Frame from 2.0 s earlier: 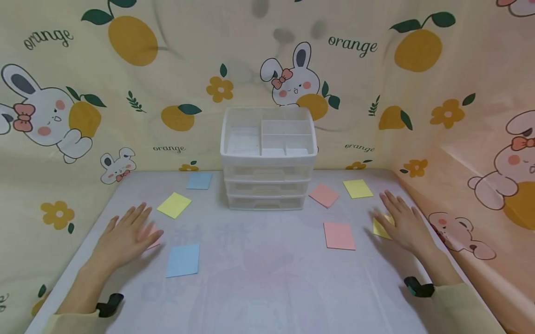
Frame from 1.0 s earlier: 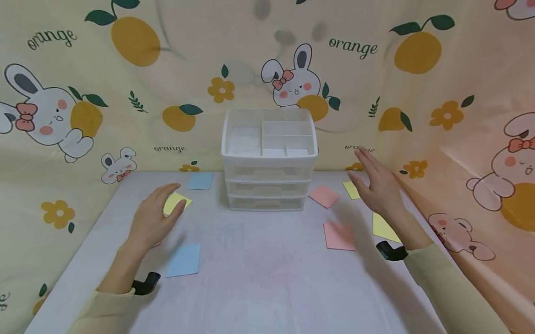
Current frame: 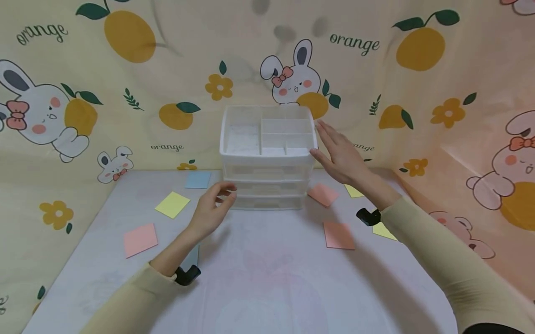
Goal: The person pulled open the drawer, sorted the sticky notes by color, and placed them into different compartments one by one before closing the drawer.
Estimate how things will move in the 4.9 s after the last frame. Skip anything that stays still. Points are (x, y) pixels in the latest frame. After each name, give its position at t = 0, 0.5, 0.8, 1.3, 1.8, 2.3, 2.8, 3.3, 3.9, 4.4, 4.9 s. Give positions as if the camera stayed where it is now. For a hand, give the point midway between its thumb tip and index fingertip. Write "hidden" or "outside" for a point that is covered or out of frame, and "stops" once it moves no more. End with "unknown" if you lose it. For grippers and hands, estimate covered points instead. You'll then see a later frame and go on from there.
clear plastic drawer: (267, 171) (267, 171) (267, 171) (266, 172) (267, 171) (267, 173) (267, 177) (268, 184) (268, 192) stops
left hand: (240, 189) (259, 186) (267, 182) (269, 175) (269, 173) (269, 175) (269, 181) (268, 190) (268, 206) (268, 212) (267, 212)

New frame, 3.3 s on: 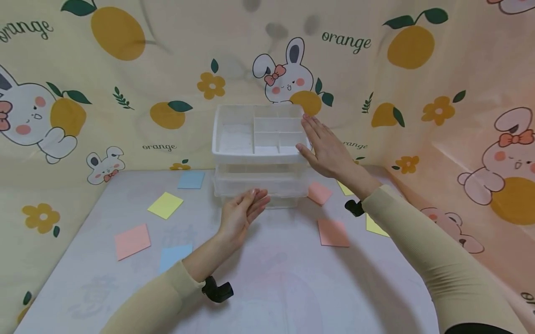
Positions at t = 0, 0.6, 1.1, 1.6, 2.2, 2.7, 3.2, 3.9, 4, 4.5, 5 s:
clear plastic drawer: (262, 183) (262, 191) stops
left hand: (262, 189) (262, 205) (262, 211) (261, 211) (250, 222) (213, 229) (191, 242) (181, 255) stops

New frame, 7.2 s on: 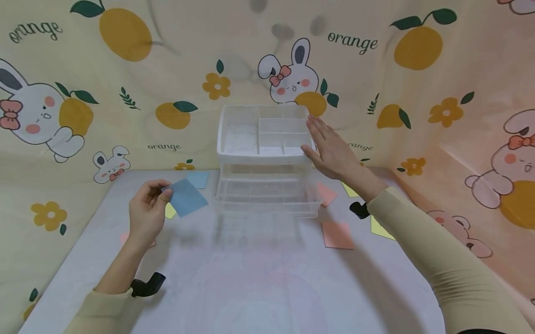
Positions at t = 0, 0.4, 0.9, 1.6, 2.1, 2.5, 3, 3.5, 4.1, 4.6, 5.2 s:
blue sticky note pad: (186, 198) (192, 179) (226, 169) (269, 176) (289, 181) (297, 186) (297, 191) (295, 194) stops
left hand: (175, 188) (183, 169) (218, 158) (265, 164) (290, 168) (297, 173) (298, 179) (297, 179) (295, 185) stops

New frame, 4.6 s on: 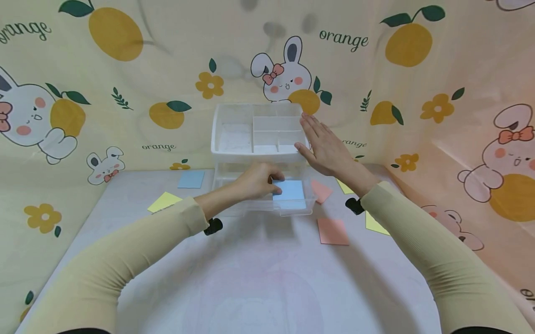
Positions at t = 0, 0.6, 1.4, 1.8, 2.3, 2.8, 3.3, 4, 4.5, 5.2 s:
left hand: (289, 187) (288, 187) (284, 177) (269, 162) (236, 149) (197, 147) (186, 160) (192, 168) (195, 175) (194, 177)

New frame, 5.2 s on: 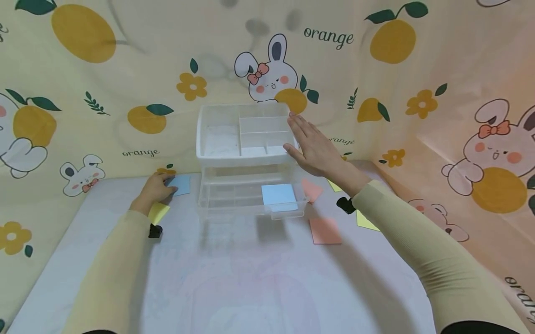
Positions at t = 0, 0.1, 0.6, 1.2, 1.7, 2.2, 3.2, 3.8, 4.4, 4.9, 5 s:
blue sticky note pad: (179, 185) (179, 185) (177, 187) (176, 187) (171, 184) (166, 177) (163, 162) (189, 161) (219, 174) (238, 188) (239, 190)
left hand: (180, 181) (179, 182) (178, 181) (172, 177) (167, 174) (160, 169) (154, 155) (178, 154) (213, 164) (237, 177) (239, 179)

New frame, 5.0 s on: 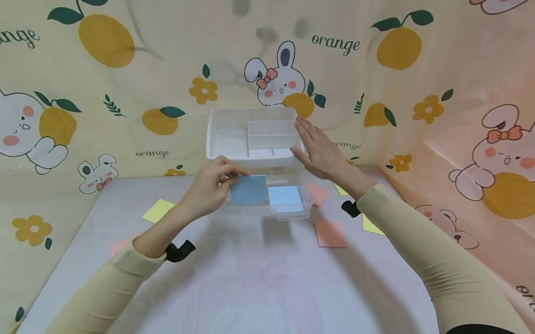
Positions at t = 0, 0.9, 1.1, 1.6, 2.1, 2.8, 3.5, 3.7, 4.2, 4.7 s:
blue sticky note pad: (248, 189) (252, 197) stops
left hand: (247, 179) (253, 186) (253, 187) (253, 189) (252, 192) (252, 193) (252, 177) (249, 177) (258, 209) (272, 225)

